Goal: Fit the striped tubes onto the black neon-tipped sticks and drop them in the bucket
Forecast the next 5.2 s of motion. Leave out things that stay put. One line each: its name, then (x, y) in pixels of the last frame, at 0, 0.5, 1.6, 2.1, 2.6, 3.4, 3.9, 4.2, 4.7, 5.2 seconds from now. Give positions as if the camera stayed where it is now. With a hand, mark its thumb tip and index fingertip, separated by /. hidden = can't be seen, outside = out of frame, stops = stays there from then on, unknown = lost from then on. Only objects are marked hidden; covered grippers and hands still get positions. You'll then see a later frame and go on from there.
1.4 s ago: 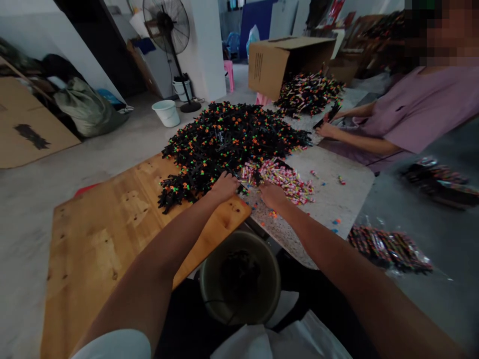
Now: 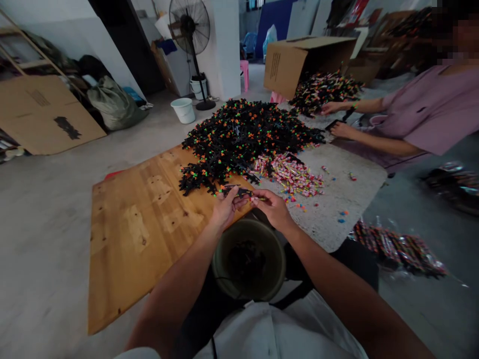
black neon-tipped stick: hidden hidden hidden hidden (218, 185) (223, 188) (234, 198) (238, 202) (240, 207) (241, 208)
pink striped tube: hidden hidden hidden (278, 181) (270, 184) (253, 190) (247, 194) (247, 196) (250, 201) hidden
left hand: (238, 187)/(239, 189) (239, 188)/(239, 189) (227, 197)/(230, 197) (222, 192)/(225, 190) (222, 189)/(219, 186) (224, 193)/(222, 178) (241, 204)/(243, 193) (248, 206)/(248, 199) (250, 211)/(249, 212) (248, 213)/(250, 209)
right hand: (252, 201)/(251, 195) (256, 200)/(255, 199) (281, 181)/(282, 180) (275, 182)/(278, 183) unknown

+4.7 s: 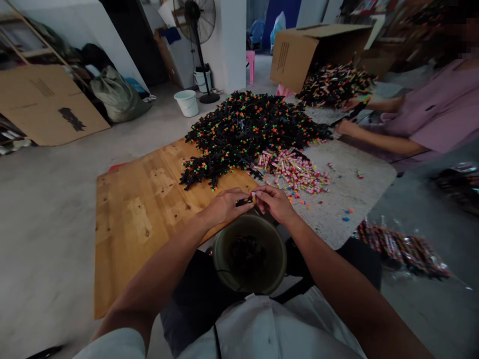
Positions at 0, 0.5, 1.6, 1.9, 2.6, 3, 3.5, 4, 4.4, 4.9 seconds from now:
black neon-tipped stick: (243, 201) (244, 203) (243, 209) (249, 232) hidden hidden hidden hidden hidden hidden
pink striped tube: (254, 196) hidden (253, 211) (257, 232) hidden hidden hidden hidden hidden hidden
black neon-tipped stick: hidden hidden hidden hidden (214, 181) (215, 190) (227, 192) (236, 199) (240, 206) (244, 207)
pink striped tube: hidden hidden hidden hidden (266, 180) (259, 187) (244, 201) (248, 196) (251, 200) (253, 201)
left hand: (253, 206)/(251, 207) (251, 208)/(253, 204) (252, 219)/(254, 214) (256, 238)/(259, 233) (219, 184)/(211, 182) (219, 192)/(214, 190) (231, 188)/(230, 189) (241, 210)/(245, 202) (255, 211)/(252, 213) (254, 214)/(252, 214)

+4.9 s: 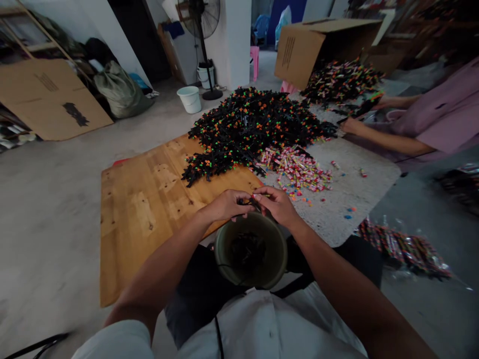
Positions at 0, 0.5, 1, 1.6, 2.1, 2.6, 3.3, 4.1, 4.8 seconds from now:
black neon-tipped stick: (247, 202) (247, 204) (247, 212) hidden hidden hidden hidden hidden hidden
pink striped tube: (256, 196) (255, 201) (257, 211) hidden hidden hidden hidden hidden hidden
black neon-tipped stick: hidden hidden hidden (203, 172) (209, 183) (228, 183) (229, 185) (276, 223) hidden
pink striped tube: hidden hidden hidden (281, 182) (272, 186) (247, 195) (245, 196) (273, 235) hidden
left hand: (257, 209)/(255, 210) (254, 212)/(249, 215) (253, 218)/(251, 216) (210, 175)/(205, 173) (219, 184)/(218, 185) (238, 187)/(238, 187) (237, 185)/(238, 189) (210, 186)/(215, 180) (219, 192)/(217, 189)
right hand: (254, 196)/(253, 197) (254, 202)/(252, 202) (254, 212)/(254, 214) (275, 189)/(273, 194) (270, 185)/(271, 188) (247, 196)/(245, 194) (244, 200)/(242, 196) (270, 225)/(267, 224) (281, 181)/(277, 180)

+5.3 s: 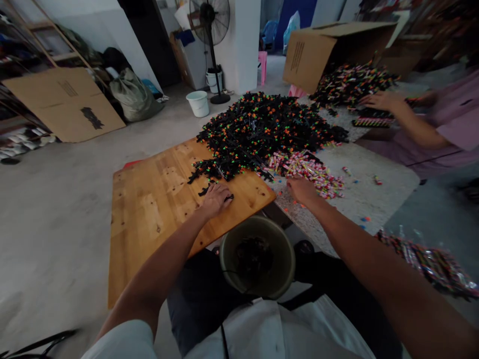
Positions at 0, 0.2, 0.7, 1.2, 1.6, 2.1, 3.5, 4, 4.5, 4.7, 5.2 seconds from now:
black neon-tipped stick: (227, 197) (234, 199) (246, 207) (251, 209) (254, 212) (255, 221) hidden hidden hidden hidden hidden
pink striped tube: (288, 183) (273, 187) (255, 202) (257, 206) hidden hidden hidden hidden hidden hidden hidden
black neon-tipped stick: hidden hidden hidden hidden hidden hidden (204, 191) (221, 191) (236, 192) stops
pink striped tube: hidden hidden hidden hidden hidden hidden (298, 191) (261, 198) (249, 206) stops
left hand: (229, 200)/(230, 199) (236, 202)/(237, 199) (253, 210)/(253, 207) (255, 213)/(253, 208) (255, 219)/(253, 214) (256, 227)/(254, 225) (211, 193)/(205, 195) (223, 189)/(222, 189) (238, 189)/(234, 190) stops
right hand: (289, 186)/(287, 186) (271, 188)/(266, 186) (255, 201)/(250, 201) (256, 204)/(252, 208) (257, 211)/(254, 217) (259, 223)/(253, 224) (296, 193)/(297, 195) (261, 201)/(259, 202) (249, 210)/(246, 212) stops

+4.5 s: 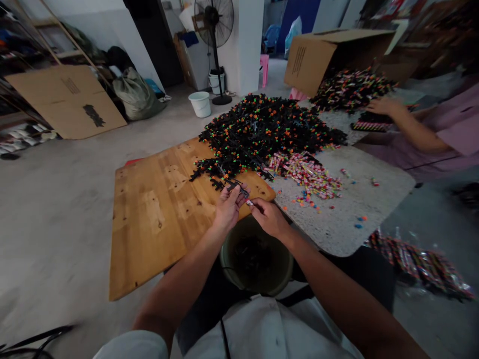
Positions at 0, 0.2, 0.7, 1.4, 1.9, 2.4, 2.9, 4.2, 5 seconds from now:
black neon-tipped stick: (238, 189) (239, 189) (239, 189) (272, 244) hidden hidden hidden hidden hidden
pink striped tube: (251, 203) (250, 202) (251, 202) (266, 251) hidden hidden hidden hidden hidden
black neon-tipped stick: hidden hidden hidden (220, 187) (219, 193) (213, 189) (243, 193) (251, 210) hidden
pink striped tube: hidden hidden hidden hidden hidden (302, 184) (255, 207) (271, 211) hidden
left hand: (240, 186)/(236, 188) (241, 187)/(238, 188) (240, 186)/(235, 189) (216, 191)/(220, 185) (220, 197)/(219, 194) (213, 186)/(215, 186) (243, 195)/(241, 191) (246, 214)/(247, 210) (227, 178)/(225, 178)
right hand: (251, 207)/(247, 209) (250, 207)/(246, 207) (252, 204)/(248, 206) (268, 241)/(266, 244) (306, 188)/(308, 189) (297, 185)/(296, 187) (256, 205)/(260, 206) (272, 210)/(270, 212) (291, 181)/(294, 183)

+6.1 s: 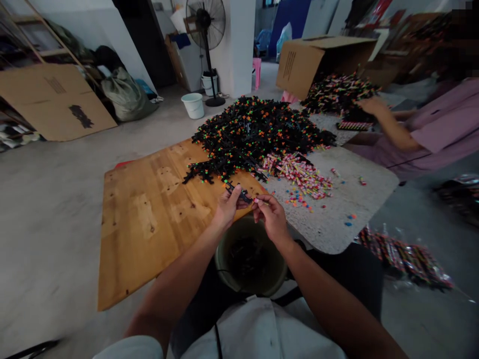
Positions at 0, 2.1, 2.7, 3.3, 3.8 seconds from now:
black neon-tipped stick: (240, 195) (271, 238) hidden hidden hidden
pink striped tube: (257, 201) (267, 242) hidden hidden hidden
black neon-tipped stick: hidden hidden hidden (235, 202) (218, 204)
pink striped tube: hidden hidden (301, 188) (255, 199) (243, 197)
left hand: (240, 185)/(244, 192) (222, 177)/(221, 177) unknown
right hand: (258, 200)/(257, 199) (267, 238)/(268, 239) (302, 191)/(303, 190) (251, 201)/(253, 201) (242, 197)/(244, 198)

